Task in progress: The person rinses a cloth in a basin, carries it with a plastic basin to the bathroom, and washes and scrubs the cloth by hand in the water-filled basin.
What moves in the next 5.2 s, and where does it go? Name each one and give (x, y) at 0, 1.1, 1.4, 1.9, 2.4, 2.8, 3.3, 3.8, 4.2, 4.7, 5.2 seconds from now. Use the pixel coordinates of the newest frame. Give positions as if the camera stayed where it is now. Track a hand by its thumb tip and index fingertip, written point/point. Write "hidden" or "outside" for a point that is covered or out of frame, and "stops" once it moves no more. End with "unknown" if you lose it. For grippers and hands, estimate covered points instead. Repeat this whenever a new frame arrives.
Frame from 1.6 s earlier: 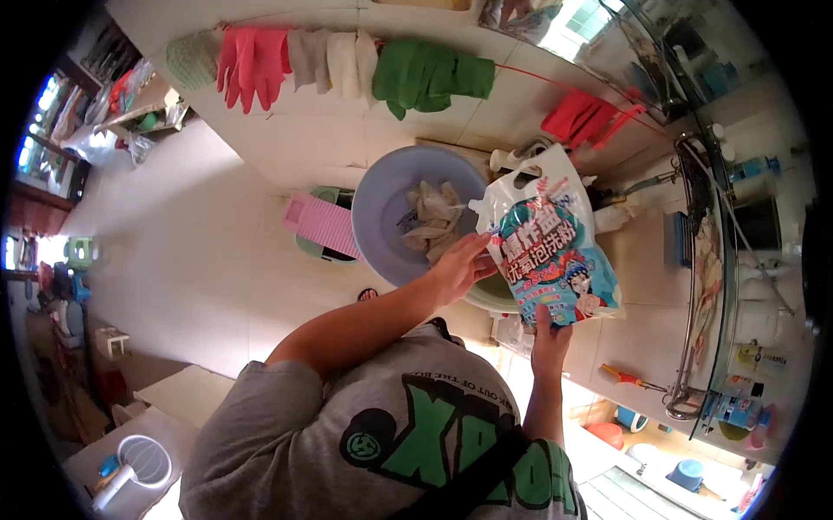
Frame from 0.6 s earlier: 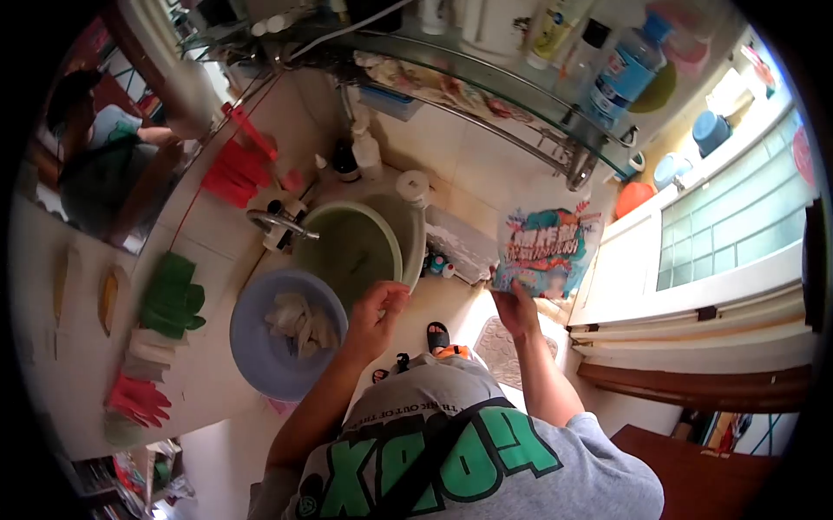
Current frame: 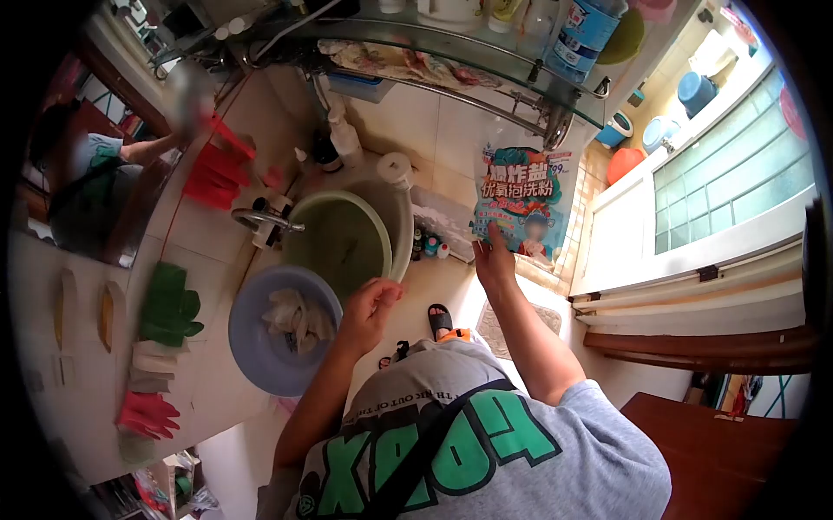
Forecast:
printed detergent bag: (523, 201) (399, 206) stops
beige cloth: (298, 320) (298, 320) (298, 320) (298, 320) (294, 316) (296, 323) (298, 310) (304, 317) (312, 311) (306, 330) (271, 327)
chrome faucet spout: (264, 217) (256, 226) (233, 254) (244, 252) stops
faucet lever handle: (279, 205) (279, 205) (279, 205) (273, 200) (265, 202) (258, 205) stops
left hand: (394, 291)/(399, 292) (263, 394)/(252, 392) (272, 383)/(258, 383) (293, 360)/(280, 358) (305, 326)/(297, 327) (301, 350)/(301, 346) (282, 331)/(268, 328) (290, 321)/(282, 316) (314, 324)/(299, 307) (295, 333)/(283, 321) (295, 328)/(282, 313)
right hand: (493, 225)/(495, 221) (285, 256)/(296, 244) (262, 293)/(270, 285) (277, 204)/(283, 194) (286, 210)/(291, 197) (305, 283)/(316, 281) (322, 282)/(329, 286) (317, 290)/(324, 293) (319, 289)/(330, 293) (321, 290)/(331, 295) (313, 292)/(324, 293)

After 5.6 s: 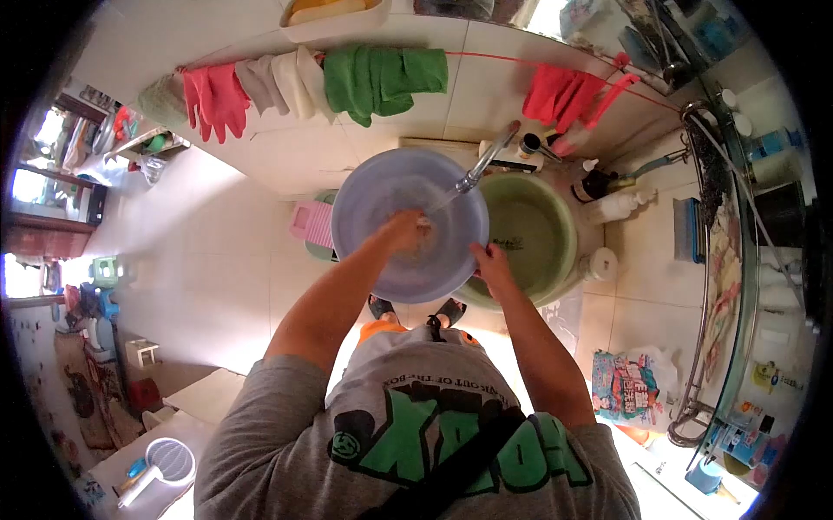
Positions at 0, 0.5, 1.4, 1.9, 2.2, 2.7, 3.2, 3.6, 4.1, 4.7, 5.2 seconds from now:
beige cloth: (414, 234) (434, 240) (407, 240) (415, 239) (417, 237) (423, 243) (422, 236) (416, 229) (445, 216) (434, 221) (426, 232)
left hand: (421, 230)/(422, 218) (422, 231)/(419, 215) (399, 227)/(395, 210) (404, 228)/(395, 208) (409, 225)/(409, 207) (420, 234)/(415, 217) (419, 223)/(423, 200) (398, 203)/(397, 198) (447, 234)/(443, 221) (424, 216)/(424, 204) (425, 206)/(419, 199)
right hand: (473, 242)/(471, 249) (479, 234)/(481, 240) (540, 170)/(559, 147) (538, 176)/(557, 148) (538, 177)/(558, 150) (522, 188)/(544, 167) (451, 236)/(454, 229) (434, 223)/(428, 219) (452, 217)/(434, 213) (446, 224)/(436, 219) (446, 223)/(430, 216)

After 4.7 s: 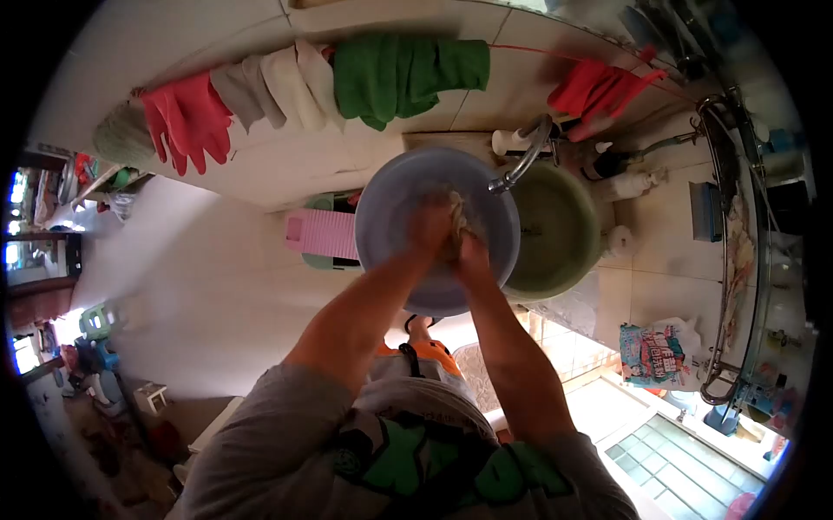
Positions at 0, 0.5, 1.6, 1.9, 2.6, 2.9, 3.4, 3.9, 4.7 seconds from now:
left hand: (446, 218)/(442, 205) (450, 210)/(439, 202) (451, 212)/(437, 196) (469, 217)/(453, 209) (452, 209)/(448, 204) (455, 205)/(450, 203) (442, 214)/(431, 199) (444, 202)/(430, 192) (467, 218)/(465, 212)
right hand: (472, 224)/(458, 220) (474, 225)/(454, 218) (470, 228)/(446, 222) (455, 226)/(453, 215) (468, 221)/(448, 213) (472, 224)/(456, 216) (475, 229)/(478, 226) (461, 223)/(453, 218) (459, 213)/(442, 206)

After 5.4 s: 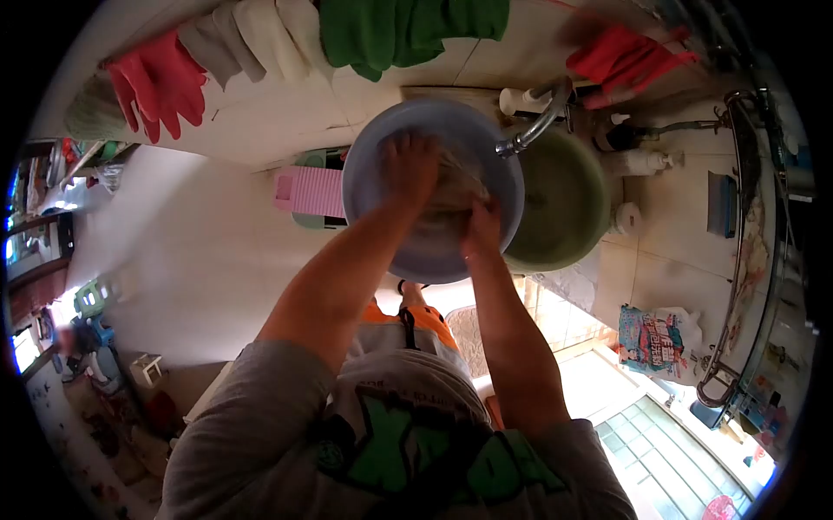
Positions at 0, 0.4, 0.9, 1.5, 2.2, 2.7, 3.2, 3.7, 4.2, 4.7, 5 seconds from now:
beige cloth: (454, 185) (454, 192) (454, 186) (458, 184) (462, 166) (455, 180) (454, 188) (458, 192) (451, 196) (454, 189) (460, 164)
left hand: (440, 161)/(434, 147) (450, 164)/(446, 149) (443, 160)/(439, 151) (445, 165)/(438, 149) (463, 179)/(454, 171) (452, 167)/(454, 152) (455, 169)/(448, 147) (451, 169)/(447, 151) (443, 166)/(436, 149) (443, 159)/(434, 141) (472, 186)/(463, 170)
right hand: (467, 189)/(463, 181) (472, 178)/(457, 172) (472, 183)/(462, 175) (481, 183)/(463, 176) (472, 175)/(453, 163) (469, 182)/(451, 176) (470, 184)/(455, 174) (469, 189)/(456, 184) (471, 193)/(454, 182) (468, 188)/(449, 179) (467, 173)/(448, 164)

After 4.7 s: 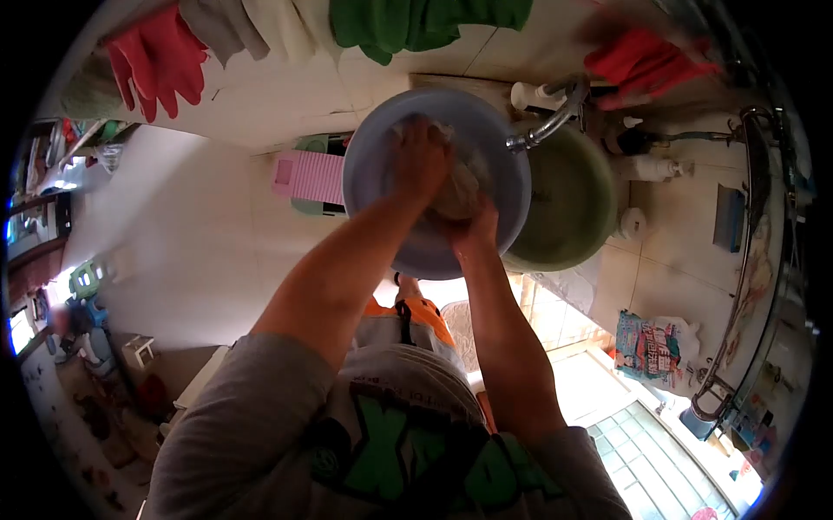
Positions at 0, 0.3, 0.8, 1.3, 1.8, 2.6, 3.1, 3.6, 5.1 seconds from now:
beige cloth: (459, 182) (467, 156) (479, 163) (475, 162) (473, 159) (467, 160) (473, 166) (472, 159) (461, 182)
left hand: (449, 150)/(441, 131) (478, 180)/(469, 163) (478, 172)/(470, 162) (478, 167)/(462, 157) (461, 157)/(452, 149) (476, 178)/(467, 165) (487, 176)/(471, 167) (480, 171)/(466, 163) (466, 153)/(458, 143)
right hand: (474, 182)/(455, 171) (474, 166)/(454, 156) (476, 165)/(451, 154) (471, 170)/(456, 162) (467, 181)/(459, 169) (475, 161)/(454, 148) (468, 176)/(449, 165) (473, 171)/(455, 159) (463, 177)/(452, 167)

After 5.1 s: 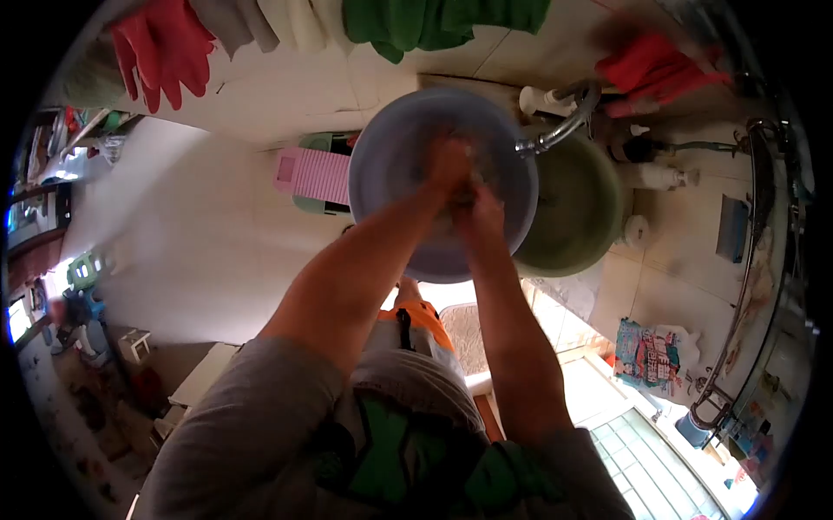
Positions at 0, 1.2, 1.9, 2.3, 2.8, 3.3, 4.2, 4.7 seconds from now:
beige cloth: (467, 185) (462, 170) (468, 191) (481, 162) (471, 164) stops
left hand: (473, 156)/(465, 146) (486, 176)/(477, 173) (440, 156)/(445, 145) (481, 169)/(478, 157) (479, 172)/(475, 160) (482, 166)/(467, 162) (475, 168)/(468, 153) (477, 168)/(466, 151)
right hand: (469, 180)/(459, 170) (476, 172)/(455, 162) (508, 183)/(491, 183) (487, 158)/(477, 155) (482, 164)/(462, 154) (465, 174)/(453, 168) (475, 165)/(457, 158) (482, 165)/(461, 155)

